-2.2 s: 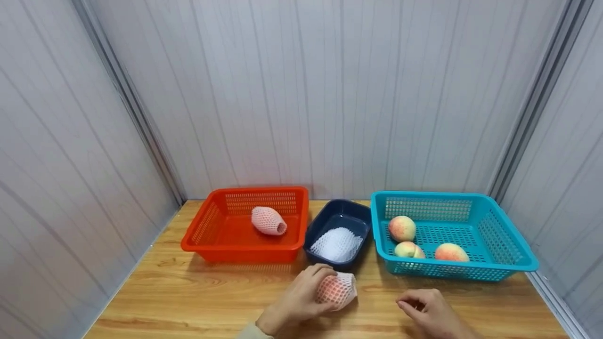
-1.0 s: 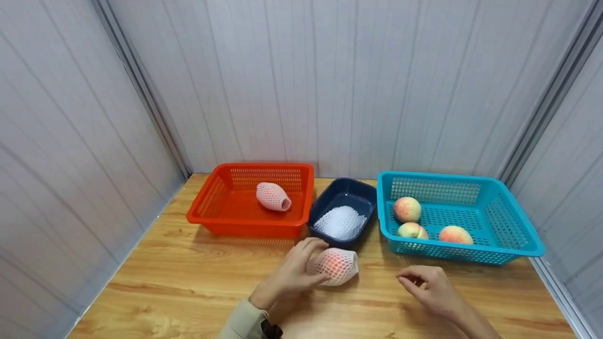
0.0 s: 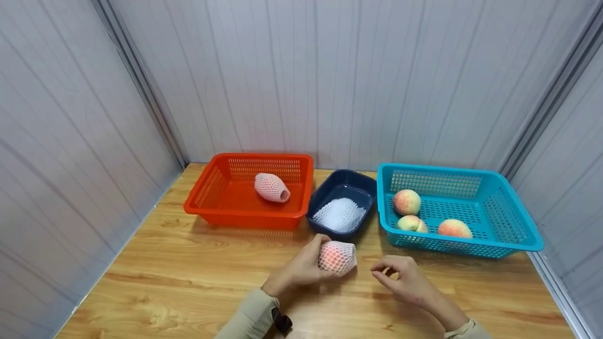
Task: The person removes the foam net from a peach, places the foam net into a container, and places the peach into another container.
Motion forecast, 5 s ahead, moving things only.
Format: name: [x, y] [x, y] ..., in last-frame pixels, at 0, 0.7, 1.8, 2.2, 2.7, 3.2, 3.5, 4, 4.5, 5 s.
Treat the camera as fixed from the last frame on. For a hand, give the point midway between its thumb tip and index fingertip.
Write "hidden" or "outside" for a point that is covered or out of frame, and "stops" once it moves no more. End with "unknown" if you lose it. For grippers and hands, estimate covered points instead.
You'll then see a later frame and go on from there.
pink and yellow peach: [334, 258] [338, 264] [345, 274] [347, 271] [357, 260] [359, 258] [364, 257] [374, 252] [385, 249] [385, 245]
white foam net: [337, 258] [342, 264] [347, 274] [348, 271] [355, 259] [352, 256] [350, 256] [338, 248] [333, 222] [337, 200]
left hand: [333, 257] [336, 263] [345, 275] [345, 271] [338, 257] [332, 253] [329, 253] [315, 244] [313, 232] [324, 214]
right hand: [368, 271] [362, 264] [348, 275] [350, 271] [360, 259] [363, 255] [367, 254] [374, 249] [387, 246] [387, 243]

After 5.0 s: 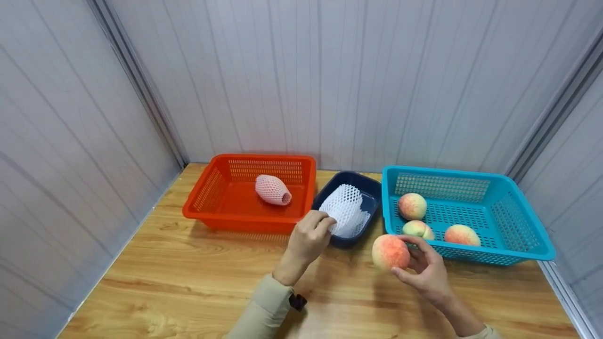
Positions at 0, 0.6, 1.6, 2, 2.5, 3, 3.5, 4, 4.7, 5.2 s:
pink and yellow peach: [390, 253] [392, 251] [394, 251] [394, 251] [405, 245] [435, 215] [426, 192] [406, 200] [404, 206] [404, 208]
left hand: [327, 220] [337, 207] [349, 234] [349, 235] [351, 230] [377, 234] [396, 236] stops
right hand: [392, 251] [393, 249] [396, 247] [396, 247] [407, 243] [438, 212] [425, 187] [401, 191] [398, 199] [400, 200]

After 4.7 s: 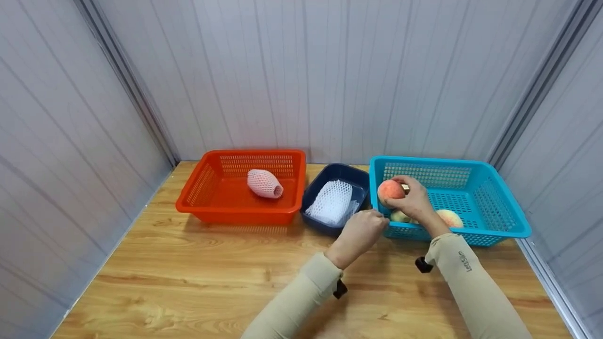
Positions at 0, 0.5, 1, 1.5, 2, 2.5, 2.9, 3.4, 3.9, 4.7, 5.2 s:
left hand: [380, 222] [380, 223] [381, 223] [380, 222] [382, 224] [347, 255] [299, 270] [270, 261] [265, 277] [276, 284] [265, 238]
right hand: [385, 187] [387, 188] [388, 187] [387, 186] [392, 187] [389, 211] [374, 238] [361, 259] [330, 237] [287, 209] [286, 209]

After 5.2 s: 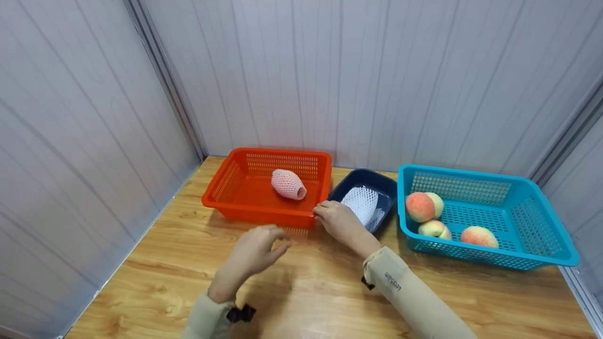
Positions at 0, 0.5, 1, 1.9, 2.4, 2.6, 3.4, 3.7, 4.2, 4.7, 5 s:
pink and yellow peach: [286, 184] [286, 184] [290, 185] [293, 185] [288, 189] [286, 190] [283, 187] [282, 186] [289, 185] [298, 193] [304, 210]
white foam net: [288, 185] [288, 185] [294, 187] [297, 187] [294, 191] [291, 192] [289, 188] [287, 187] [294, 186] [304, 194] [310, 211]
left hand: [287, 240] [287, 194] [286, 182] [292, 176] [285, 188] [283, 188] [280, 187] [279, 186] [286, 184] [296, 193] [302, 208]
right hand: [309, 212] [311, 214] [311, 214] [310, 215] [312, 216] [311, 216] [312, 214] [312, 214] [318, 215] [354, 236] [377, 249]

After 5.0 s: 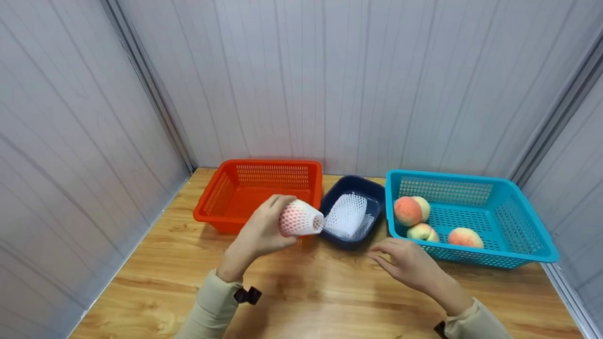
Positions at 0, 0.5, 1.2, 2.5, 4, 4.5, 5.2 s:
pink and yellow peach: [295, 218] [310, 244] [327, 257] [348, 265] [341, 264] stops
white foam net: [301, 219] [316, 245] [332, 258] [353, 266] [345, 265] stops
left hand: [293, 217] [308, 244] [323, 256] [343, 262] [317, 250] [308, 256] [339, 254]
right hand: [368, 254] [394, 259] [393, 260] [390, 269] [390, 272] [385, 274] [372, 274]

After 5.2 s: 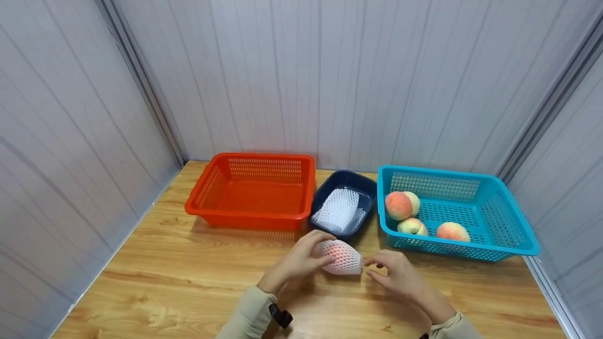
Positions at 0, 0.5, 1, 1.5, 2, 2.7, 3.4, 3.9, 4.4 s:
pink and yellow peach: [335, 257] [335, 259] [332, 263] [334, 262] [339, 265] [344, 272] [354, 267] [359, 262] [363, 260]
white foam net: [340, 258] [340, 260] [338, 264] [340, 263] [342, 266] [345, 271] [349, 266] [350, 261] [346, 260]
left hand: [331, 248] [330, 256] [331, 260] [332, 261] [336, 265] [339, 272] [340, 267] [335, 262] [329, 258]
right hand: [363, 267] [362, 269] [358, 271] [361, 268] [359, 265] [347, 266] [353, 262] [359, 260] [361, 256]

